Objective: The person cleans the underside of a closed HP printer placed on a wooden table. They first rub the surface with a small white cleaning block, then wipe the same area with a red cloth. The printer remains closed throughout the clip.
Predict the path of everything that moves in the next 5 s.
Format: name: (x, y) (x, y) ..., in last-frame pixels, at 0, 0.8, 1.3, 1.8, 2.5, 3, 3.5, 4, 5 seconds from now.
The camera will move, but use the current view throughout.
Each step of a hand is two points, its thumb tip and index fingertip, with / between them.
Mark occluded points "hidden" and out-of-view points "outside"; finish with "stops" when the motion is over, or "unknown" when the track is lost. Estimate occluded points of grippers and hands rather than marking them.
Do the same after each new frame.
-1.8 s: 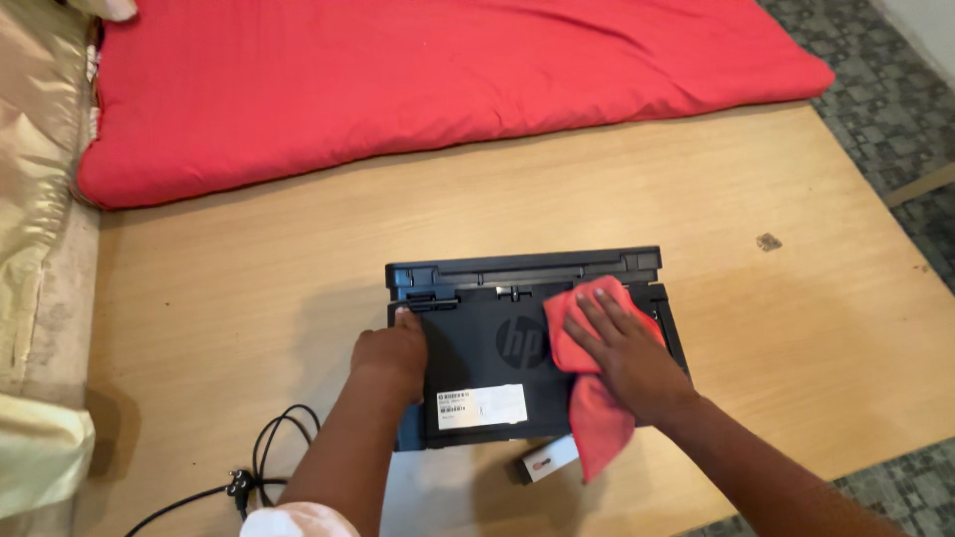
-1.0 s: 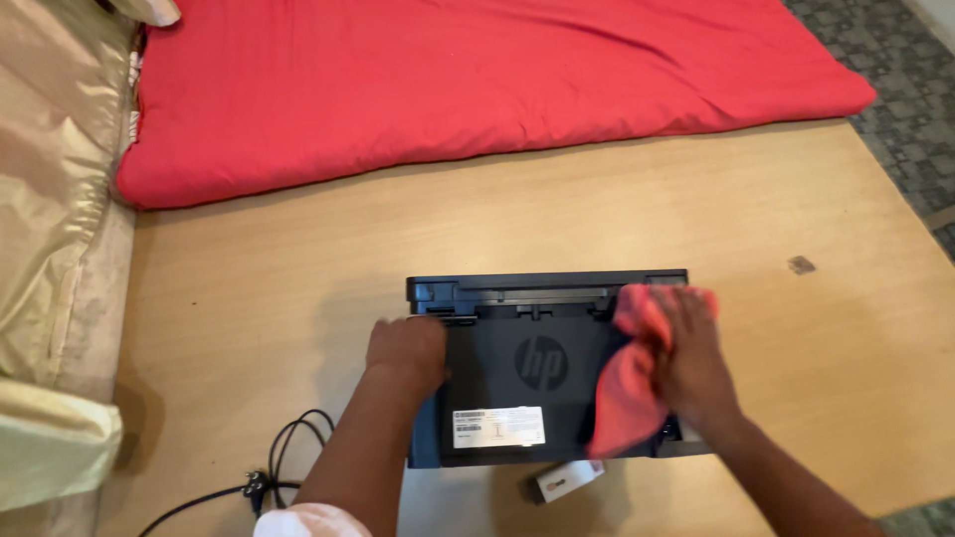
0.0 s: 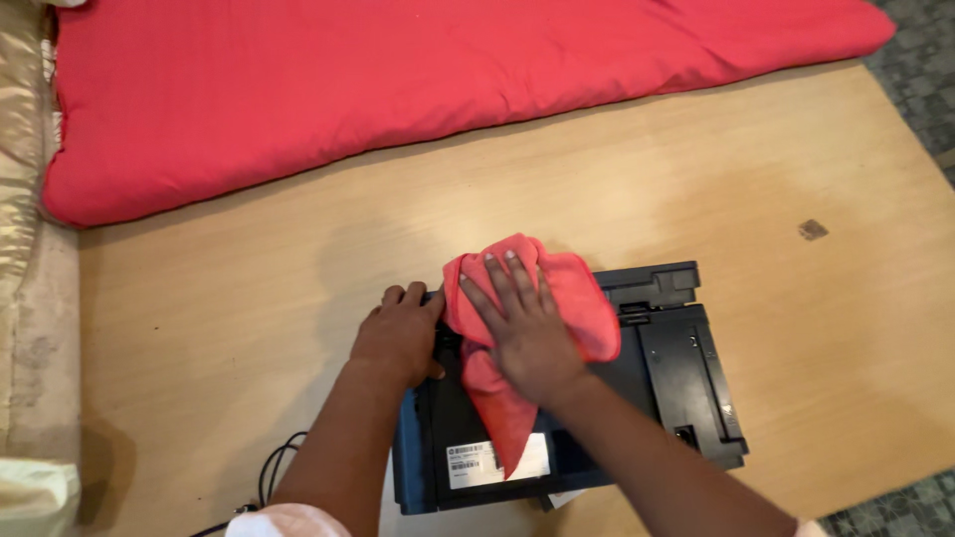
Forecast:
red cloth: (525, 328) (603, 361) (620, 308) (521, 354) (658, 308) (514, 332) (652, 306) (481, 348) (635, 396)
left hand: (437, 380)/(444, 295) (433, 380)/(447, 274) (434, 377)/(448, 271) (425, 344)/(450, 293) (418, 331)/(416, 274) (409, 332)/(390, 260) (410, 324)/(404, 272) (407, 318)/(395, 301) (441, 356)/(426, 299)
right hand: (482, 352)/(467, 277) (582, 396)/(550, 326) (617, 320)/(609, 257) (491, 394)/(464, 317) (612, 317)/(601, 255) (493, 354)/(453, 290) (632, 314)/(623, 256) (458, 377)/(419, 326) (626, 439)/(599, 366)

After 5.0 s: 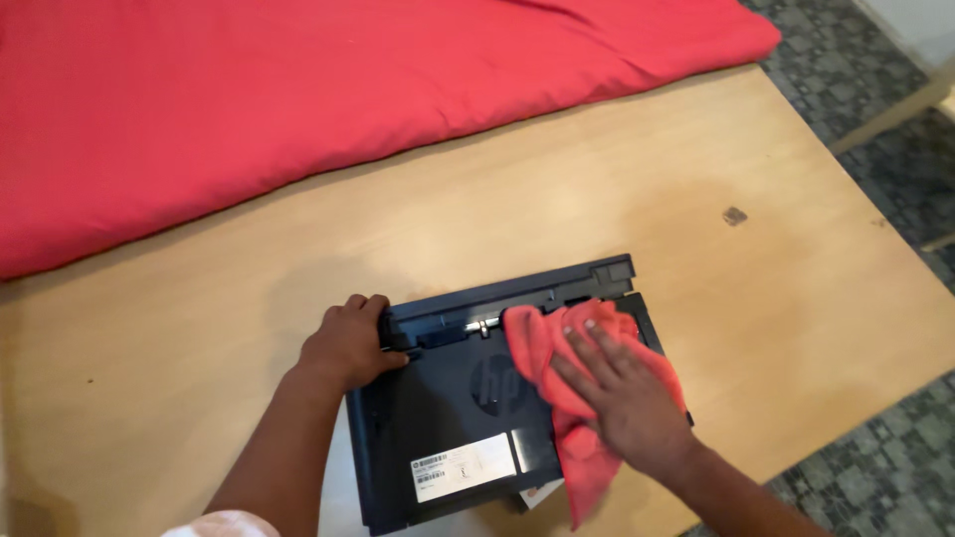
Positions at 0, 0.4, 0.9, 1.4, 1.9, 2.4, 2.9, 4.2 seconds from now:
red cloth: (589, 380) (642, 408) (563, 357) (569, 398) (532, 377) (480, 397) (593, 330) (598, 355)
left hand: (403, 363)/(384, 309) (407, 351)/(381, 301) (410, 320)/(379, 300) (411, 323)/(381, 303) (405, 363)/(343, 295) (405, 451)/(335, 310) (423, 451)/(356, 319) (416, 449)/(350, 331)
right hand: (586, 422)/(553, 356) (621, 450)/(608, 377) (507, 378)/(513, 300) (549, 446)/(501, 388) (518, 390)/(483, 342) (467, 421)/(429, 371) (573, 289)/(582, 267) (588, 411)/(558, 358)

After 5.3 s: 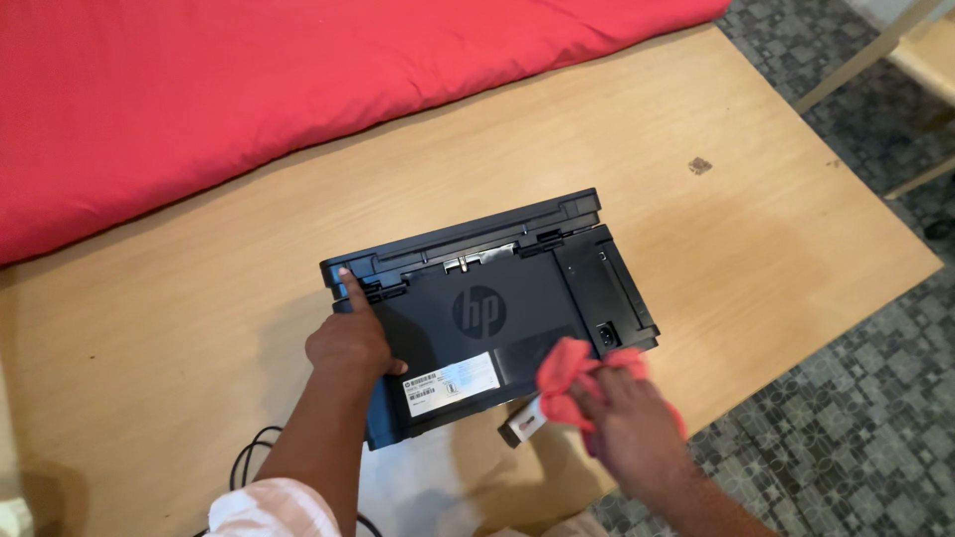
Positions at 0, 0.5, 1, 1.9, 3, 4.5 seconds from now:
red cloth: (597, 388) (536, 414) (579, 332) (563, 304) (542, 310) (541, 306)
left hand: (406, 371)/(334, 269) (398, 405)/(382, 284) (401, 423)/(391, 292) (403, 422)/(392, 302) (400, 423)/(389, 304) (356, 346)/(391, 303)
right hand: (589, 438)/(573, 382) (529, 451)/(518, 406) (569, 371)/(557, 323) (582, 386)/(532, 308) (542, 391)/(489, 326) (519, 357)/(499, 301)

